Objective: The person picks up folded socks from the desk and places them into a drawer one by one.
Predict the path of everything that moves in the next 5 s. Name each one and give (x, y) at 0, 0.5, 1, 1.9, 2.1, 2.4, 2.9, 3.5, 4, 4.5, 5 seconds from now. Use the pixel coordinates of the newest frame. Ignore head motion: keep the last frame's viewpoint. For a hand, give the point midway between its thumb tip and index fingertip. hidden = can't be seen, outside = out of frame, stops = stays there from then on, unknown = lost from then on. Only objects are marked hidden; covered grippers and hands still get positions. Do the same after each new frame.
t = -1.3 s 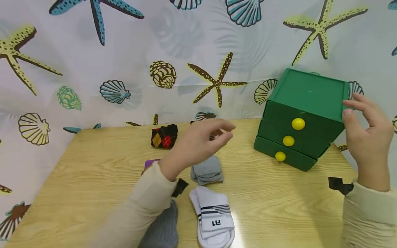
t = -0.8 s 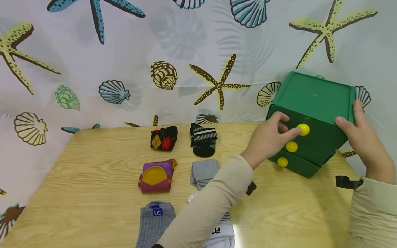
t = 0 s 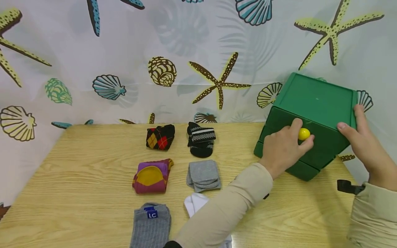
green drawer with yellow knob: (306, 132) (304, 139) (301, 149) (293, 163) stops
black and red argyle socks: (160, 138) (160, 138) (160, 138) (160, 138) (160, 138) (160, 138) (161, 138) (163, 139) (165, 132) (178, 123) (201, 121)
left hand: (284, 133) (282, 140) (279, 149) (267, 167) (242, 161) (184, 122) (155, 133) (157, 136) (157, 129) (168, 116) (189, 113)

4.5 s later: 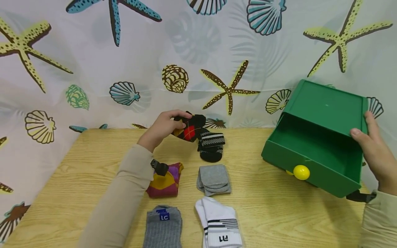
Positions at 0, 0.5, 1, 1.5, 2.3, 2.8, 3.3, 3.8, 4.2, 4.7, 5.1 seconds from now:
black and red argyle socks: (189, 127) (213, 125) (251, 116) (297, 128) (307, 146) (307, 143) (329, 152) (347, 158) (335, 161) stops
left hand: (179, 121) (200, 118) (232, 111) (275, 118) (285, 135) (279, 137) (312, 154) (323, 163) (309, 146) (214, 120) (201, 137)

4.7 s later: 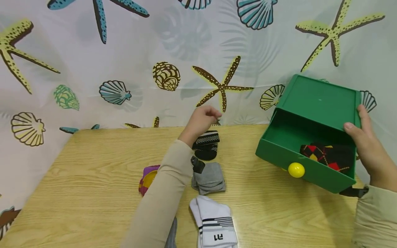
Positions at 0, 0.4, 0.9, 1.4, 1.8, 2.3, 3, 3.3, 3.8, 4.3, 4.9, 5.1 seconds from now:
black socks with white stripes: (207, 144) (207, 144) (208, 146) (215, 138) (239, 122) (279, 118) (302, 135) (304, 135) (303, 143) (305, 145) (307, 140) (307, 140)
left hand: (207, 118) (195, 135) (197, 138) (208, 128) (222, 110) (250, 109) (273, 127) (272, 120) (269, 132) (275, 135) (277, 161) (276, 166)

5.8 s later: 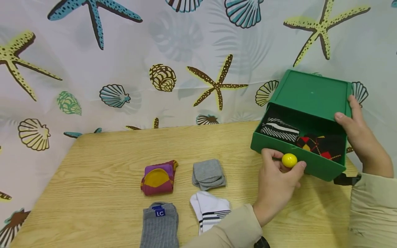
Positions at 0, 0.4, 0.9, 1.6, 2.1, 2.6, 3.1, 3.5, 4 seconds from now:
green drawer with yellow knob: (292, 156) (291, 153) (293, 147) (296, 139) (298, 133) (300, 128) (301, 125) stops
left hand: (275, 155) (274, 152) (275, 146) (278, 139) (280, 133) (283, 128) (284, 125) (284, 125) (282, 128)

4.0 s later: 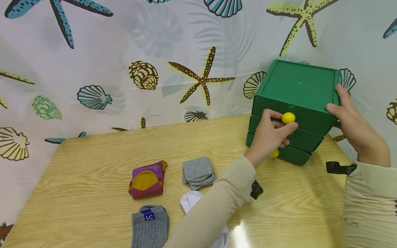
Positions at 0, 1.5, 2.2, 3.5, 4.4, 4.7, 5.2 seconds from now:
green drawer with yellow knob: (292, 138) (281, 142) (280, 143) (274, 168) (270, 177) stops
left hand: (270, 122) (262, 140) (261, 141) (256, 166) (248, 179) (236, 172) (189, 149)

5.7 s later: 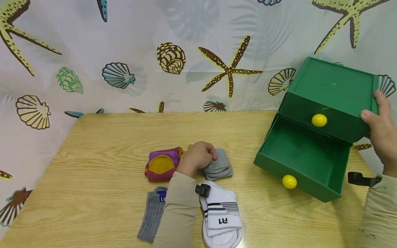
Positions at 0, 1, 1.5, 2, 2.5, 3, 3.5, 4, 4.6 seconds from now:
light gray folded socks: (216, 165) (262, 139) (297, 147) (310, 163) (318, 168) (314, 167) stops
left hand: (201, 154) (242, 130) (279, 135) (288, 145) (294, 151) (267, 143) (170, 137) (157, 155) (158, 159)

